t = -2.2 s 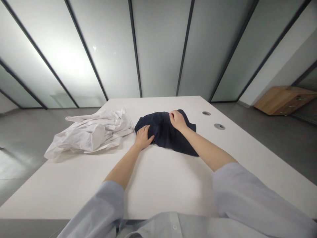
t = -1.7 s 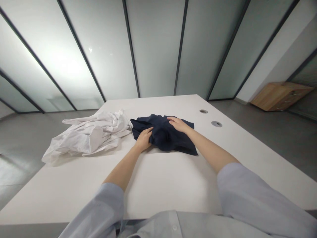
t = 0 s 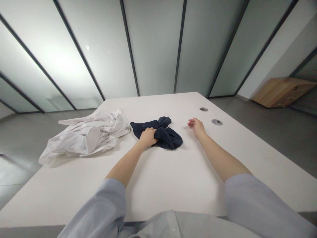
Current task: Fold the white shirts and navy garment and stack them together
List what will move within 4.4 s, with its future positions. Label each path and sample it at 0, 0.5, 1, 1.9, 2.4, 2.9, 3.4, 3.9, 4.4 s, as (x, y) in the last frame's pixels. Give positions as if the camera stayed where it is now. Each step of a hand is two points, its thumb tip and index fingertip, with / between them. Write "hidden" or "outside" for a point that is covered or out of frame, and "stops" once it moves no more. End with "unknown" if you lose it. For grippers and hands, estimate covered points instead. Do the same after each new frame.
navy short-sleeved shirt: (158, 133) (94, 91) (93, 105) (91, 125) stops
left hand: (155, 137)/(156, 135) (99, 92)/(87, 90) unknown
right hand: (190, 118)/(187, 122) (186, 121)/(185, 123) (185, 122)/(184, 124) (175, 130)/(176, 124) unknown

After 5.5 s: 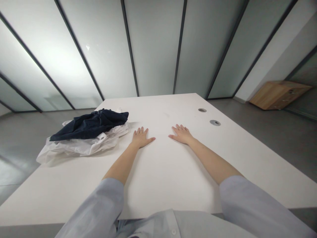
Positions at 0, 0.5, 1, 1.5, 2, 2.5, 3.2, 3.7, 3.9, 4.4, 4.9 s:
navy short-sleeved shirt: (91, 124) (91, 124) (91, 124) (91, 124) (91, 124) (91, 124) (91, 124) (91, 124) (91, 124) (91, 124) (98, 120)

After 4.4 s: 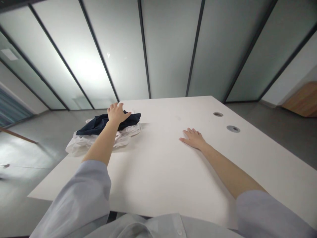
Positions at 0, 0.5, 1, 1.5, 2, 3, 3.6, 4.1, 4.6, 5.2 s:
navy short-sleeved shirt: (108, 123) (114, 120) (180, 128) (179, 129) (177, 132) (174, 132) (168, 135) (173, 122) (177, 125) (180, 129)
left hand: (130, 113)/(124, 106) (123, 116)/(125, 113) (166, 127)/(168, 120) (163, 133)/(162, 130) (172, 140)/(165, 134) (166, 134)/(161, 134) (161, 133)/(158, 132) (166, 136)/(164, 132) (166, 134)/(164, 132) (162, 135)/(164, 137)
right hand: (180, 139)/(183, 132) (180, 139)/(183, 132) (197, 126)/(198, 121) (185, 133)/(188, 131) (185, 129)/(182, 128) (185, 133)/(183, 135) (166, 143)/(168, 135) (176, 125)/(183, 122) (173, 129)/(180, 126) (185, 133)/(188, 128)

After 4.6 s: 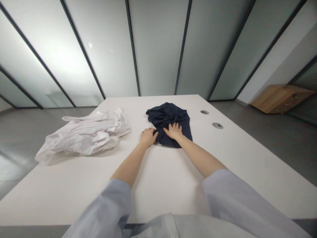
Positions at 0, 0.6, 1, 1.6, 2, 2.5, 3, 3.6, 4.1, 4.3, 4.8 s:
navy short-sleeved shirt: (168, 123) (170, 127) (171, 128) (171, 128) (171, 128) (171, 128) (172, 127) (167, 129) (167, 130) (166, 131) (168, 134)
left hand: (157, 133)/(155, 131) (154, 134)/(155, 136) (152, 131)/(151, 131) (152, 138)/(156, 131) (152, 134)/(150, 131) (156, 131)/(160, 128) (168, 125)/(163, 118) (147, 128)/(148, 125) (147, 135)/(146, 127) (154, 141)/(151, 132) (153, 136)/(151, 132)
right hand: (164, 128)/(170, 124) (176, 131)/(178, 126) stops

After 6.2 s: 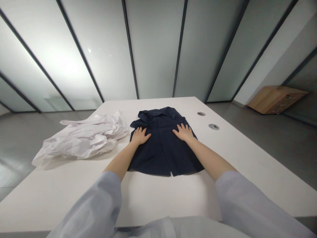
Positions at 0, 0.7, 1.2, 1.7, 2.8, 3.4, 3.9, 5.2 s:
navy short-sleeved shirt: (162, 140) (162, 143) (162, 154) (163, 156) (162, 161) stops
left hand: (150, 135)/(146, 129) (148, 131)/(142, 129) (150, 138)/(143, 132) (151, 134)/(147, 130) (157, 126)/(153, 124) (157, 128)/(152, 122) (149, 131)/(145, 125) (149, 132)/(144, 128)
right hand: (173, 131)/(177, 126) (170, 130)/(173, 125) (170, 133)/(172, 130) (168, 133)/(172, 130) (165, 122)/(164, 122) (163, 126)/(164, 121) (181, 127)/(186, 122) (191, 124)/(194, 121)

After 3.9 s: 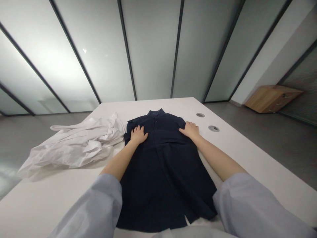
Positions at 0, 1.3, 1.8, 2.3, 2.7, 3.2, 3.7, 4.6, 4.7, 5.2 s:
right hand: (180, 129)/(185, 124) (190, 125)/(193, 123) (189, 122)/(190, 121) (194, 124)/(196, 120) (189, 117)/(187, 113) (172, 125)/(170, 120) (174, 129)/(176, 125) (170, 137)/(170, 131) (171, 137)/(171, 131) (174, 133)/(172, 131)

